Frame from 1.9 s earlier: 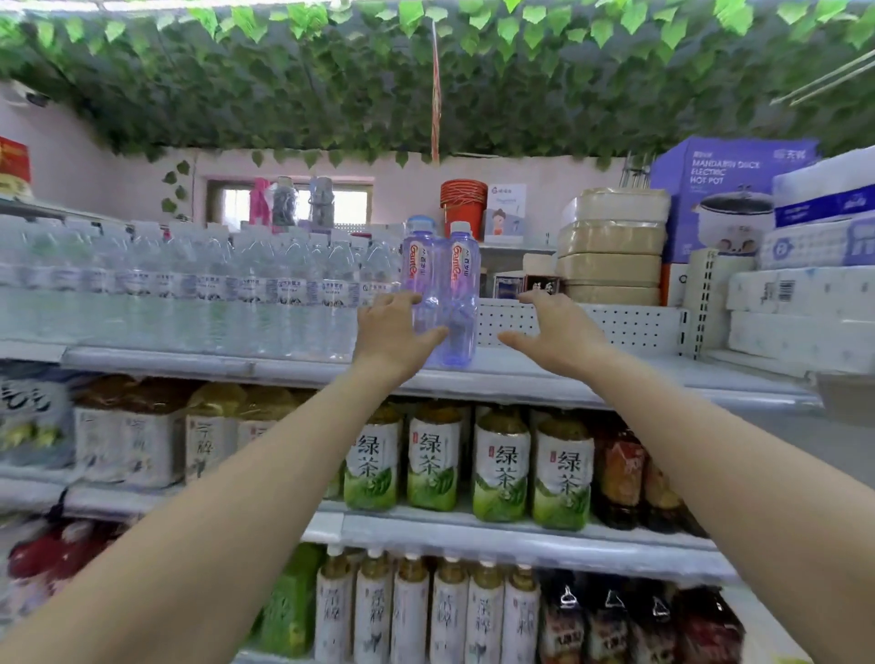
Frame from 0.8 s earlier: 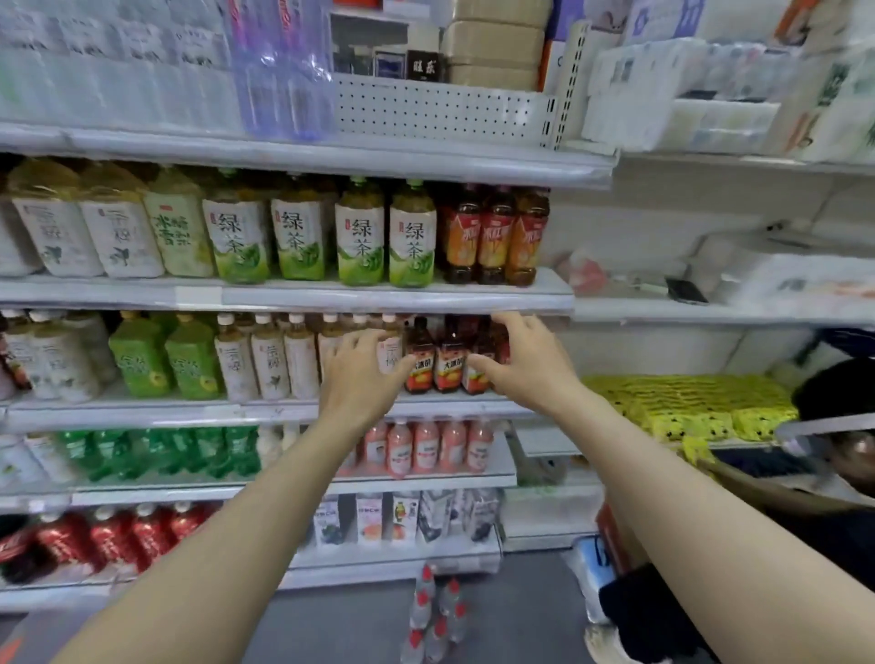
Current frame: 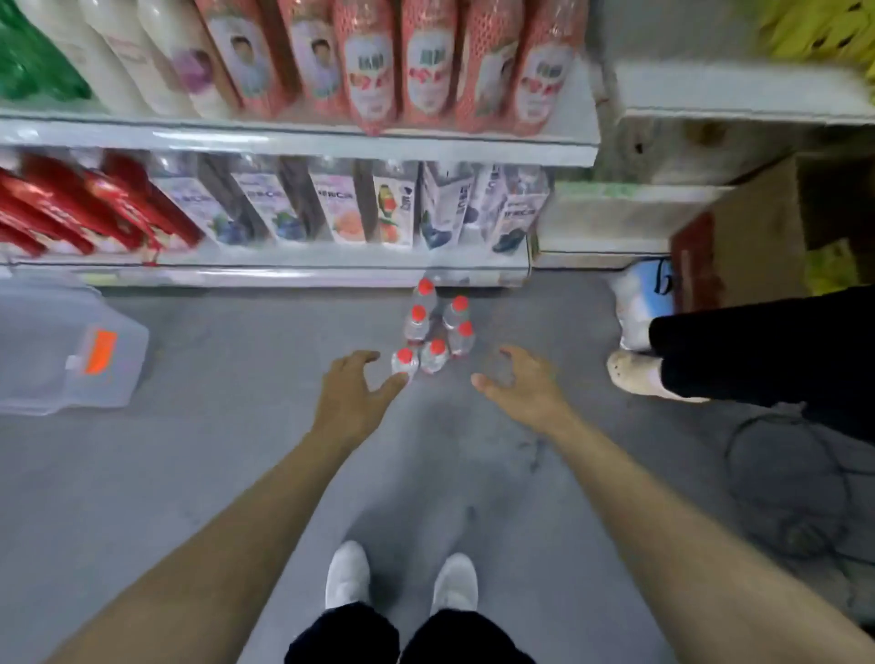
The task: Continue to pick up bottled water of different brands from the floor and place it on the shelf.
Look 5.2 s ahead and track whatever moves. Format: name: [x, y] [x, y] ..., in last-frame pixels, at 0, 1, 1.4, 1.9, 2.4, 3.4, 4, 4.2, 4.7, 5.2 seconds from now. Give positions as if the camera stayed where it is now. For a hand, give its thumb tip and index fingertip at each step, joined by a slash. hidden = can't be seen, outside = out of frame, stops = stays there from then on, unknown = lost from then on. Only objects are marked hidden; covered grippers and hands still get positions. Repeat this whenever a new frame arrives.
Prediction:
red-capped Nongfu Spring water bottle: [405, 364] [387, 396] [388, 396] [387, 390] [374, 439] [132, 293] hidden hidden hidden hidden
red-capped Nongfu Spring water bottle: [433, 356] [426, 384] [429, 373] [434, 370] [426, 428] [473, 269] hidden hidden hidden hidden
left hand: [405, 377]/[378, 359] [398, 401]/[390, 374] [404, 411]/[391, 376] [402, 406]/[392, 375] [370, 420]/[385, 432] [155, 267]/[243, 244] unknown
right hand: [476, 380]/[503, 354] [427, 377]/[432, 361] [426, 384]/[438, 351] [423, 384]/[436, 361] [419, 436]/[429, 422] [456, 226]/[436, 269] unknown

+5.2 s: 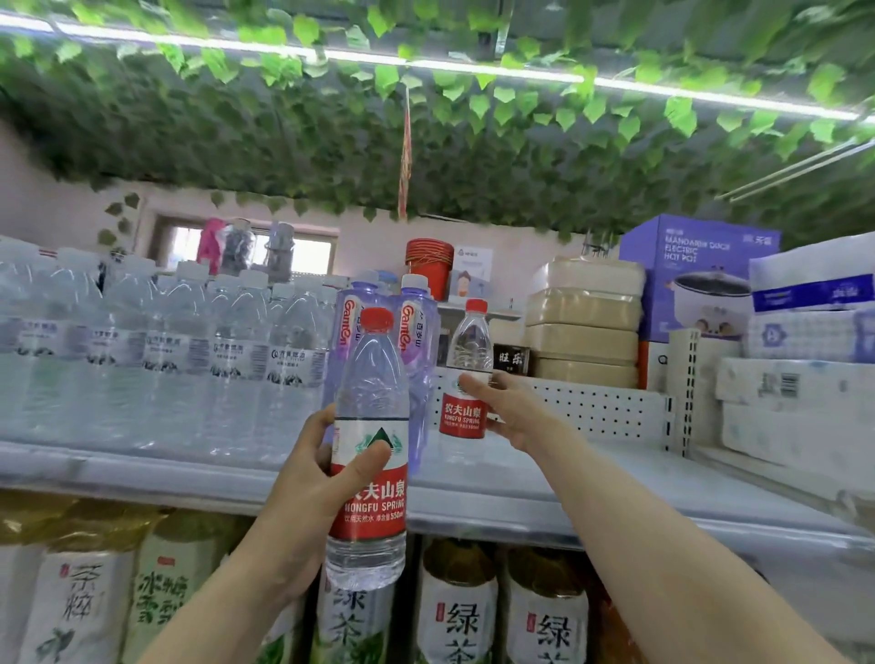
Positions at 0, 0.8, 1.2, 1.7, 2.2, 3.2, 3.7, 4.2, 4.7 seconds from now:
red-capped Nongfu Spring water bottle: [370, 452] [485, 414] [543, 372] [558, 366] [514, 388] stops
red-capped Nongfu Spring water bottle: [468, 379] [487, 362] [500, 351] [500, 351] [485, 380] [472, 378] [465, 379] stops
left hand: [391, 470]/[369, 400] [508, 422]/[473, 376] [575, 376]/[532, 348] [531, 363]/[490, 329] [501, 383]/[467, 360] [497, 398]/[480, 390] [519, 480]/[473, 412] outside outside
right hand: [458, 380]/[466, 376] [523, 367]/[502, 377] [561, 415]/[539, 403] [546, 401]/[547, 382] [503, 423]/[511, 404] [509, 420]/[519, 413] [576, 470]/[586, 412] outside outside

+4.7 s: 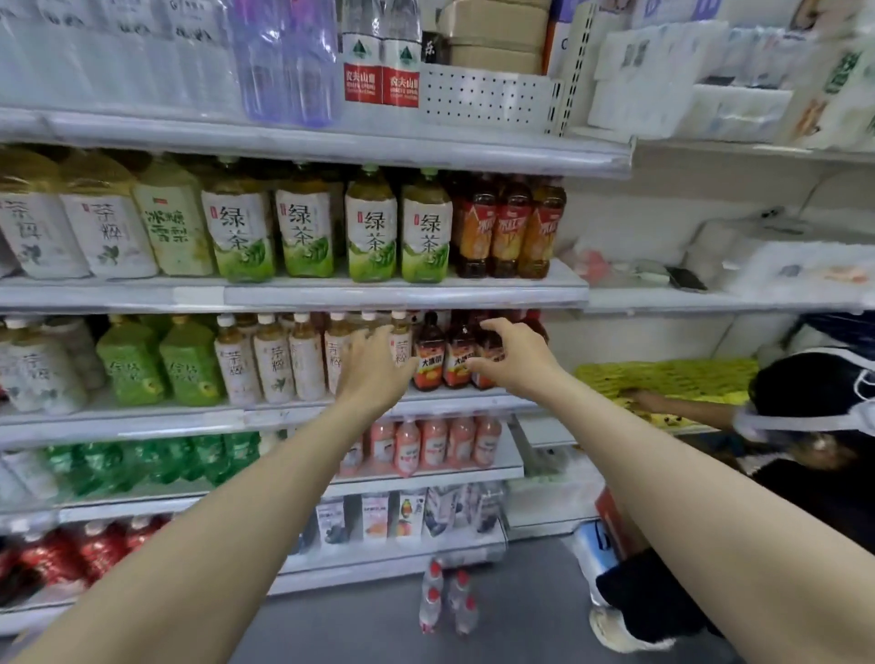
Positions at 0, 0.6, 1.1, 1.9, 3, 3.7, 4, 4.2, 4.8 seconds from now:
red-capped Nongfu Spring water bottle: [429, 611] [429, 611] [429, 611] [430, 605] outside [428, 535] [451, 423] [436, 340] [339, 162]
red-capped Nongfu Spring water bottle: [466, 615] [466, 615] [466, 615] [466, 615] outside [484, 544] [494, 432] [509, 338] [443, 39]
left hand: [416, 355]/[389, 327] [453, 461]/[429, 440] [439, 589]/[419, 572] [440, 618]/[424, 598] [423, 660]/outside [439, 512]/[440, 531] [476, 395]/[455, 405] [444, 304]/[446, 323] [353, 149]/[340, 143]
right hand: [465, 360]/[484, 322] [491, 461]/[496, 435] [479, 590]/[490, 574] [461, 630]/[469, 610] outside [476, 553]/[475, 549] [483, 429]/[471, 426] [504, 322]/[477, 340] [440, 35]/[431, 32]

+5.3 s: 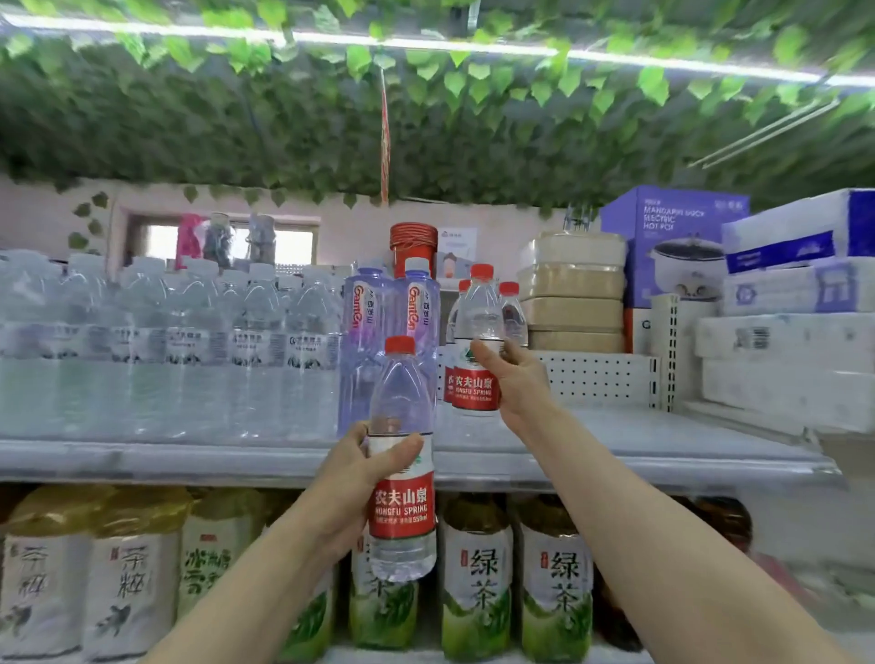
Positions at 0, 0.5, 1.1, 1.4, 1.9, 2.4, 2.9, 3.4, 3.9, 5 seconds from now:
red-capped Nongfu Spring water bottle: [401, 461] [400, 452] [402, 454] [403, 455] [499, 405] [552, 355] [521, 360] [508, 361] stops
red-capped Nongfu Spring water bottle: [477, 349] [467, 356] [463, 357] [465, 358] [478, 317] [485, 363] [471, 357] [463, 359] stops
left hand: [423, 448]/[407, 422] [422, 438]/[403, 412] [424, 439]/[405, 415] [426, 439]/[404, 415] [534, 389]/[502, 375] [579, 309]/[536, 271] [546, 324]/[531, 263] [531, 326]/[518, 269] [532, 324]/[518, 267] [695, 478]/[617, 413]
right hand: [466, 346]/[478, 341] [451, 391]/[472, 370] [451, 388]/[472, 379] [462, 388]/[480, 381] [518, 424]/[504, 400] [555, 387]/[554, 368] [522, 394]/[525, 375] [509, 391]/[512, 374] [509, 392]/[512, 380] [806, 489]/[791, 405]

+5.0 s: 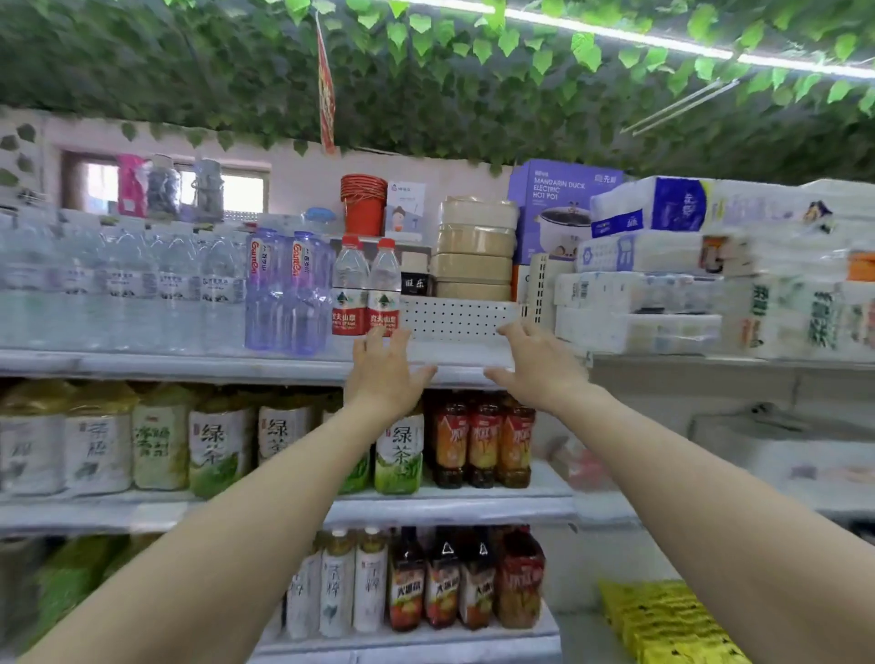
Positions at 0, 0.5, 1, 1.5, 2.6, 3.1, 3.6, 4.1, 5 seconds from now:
red-capped Nongfu Spring water bottle: hidden hidden outside outside outside outside outside outside [324, 407]
red-capped Nongfu Spring water bottle: hidden hidden outside outside outside outside outside outside [397, 305]
left hand: [431, 362]/[404, 328] [445, 464]/[407, 428] [433, 588]/[405, 555] outside outside outside outside outside [336, 392]/[327, 385]
right hand: [486, 366]/[500, 323] [502, 469]/[513, 414] [504, 617]/[512, 569] outside outside outside outside outside [394, 301]/[392, 299]

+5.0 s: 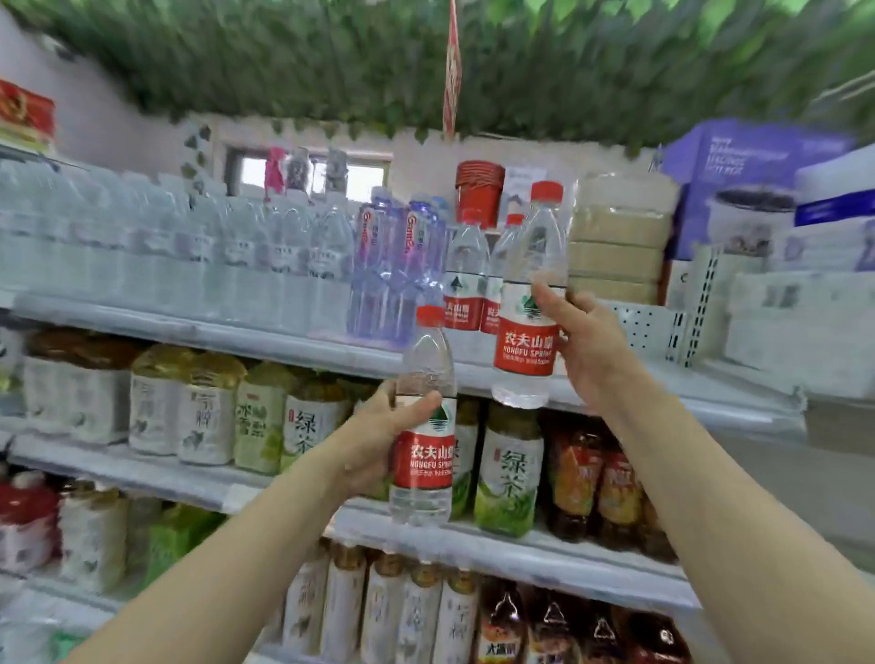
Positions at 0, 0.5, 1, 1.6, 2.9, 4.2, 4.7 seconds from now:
red-capped Nongfu Spring water bottle: [425, 418] [377, 377] [374, 366] [366, 365] [522, 292] [507, 292] [502, 290]
red-capped Nongfu Spring water bottle: [532, 297] [468, 272] [453, 282] stops
left hand: [443, 404]/[430, 390] [384, 360]/[393, 345] [378, 344]/[388, 332] [367, 347]/[375, 334] [540, 258]/[544, 186] [522, 271]/[524, 206] [514, 268]/[517, 203]
right hand: [532, 291]/[526, 289] [456, 262]/[476, 262] [447, 274]/[459, 268] [451, 273]/[457, 267] [513, 308]/[519, 290] [503, 320]/[511, 299] [492, 315]/[506, 297]

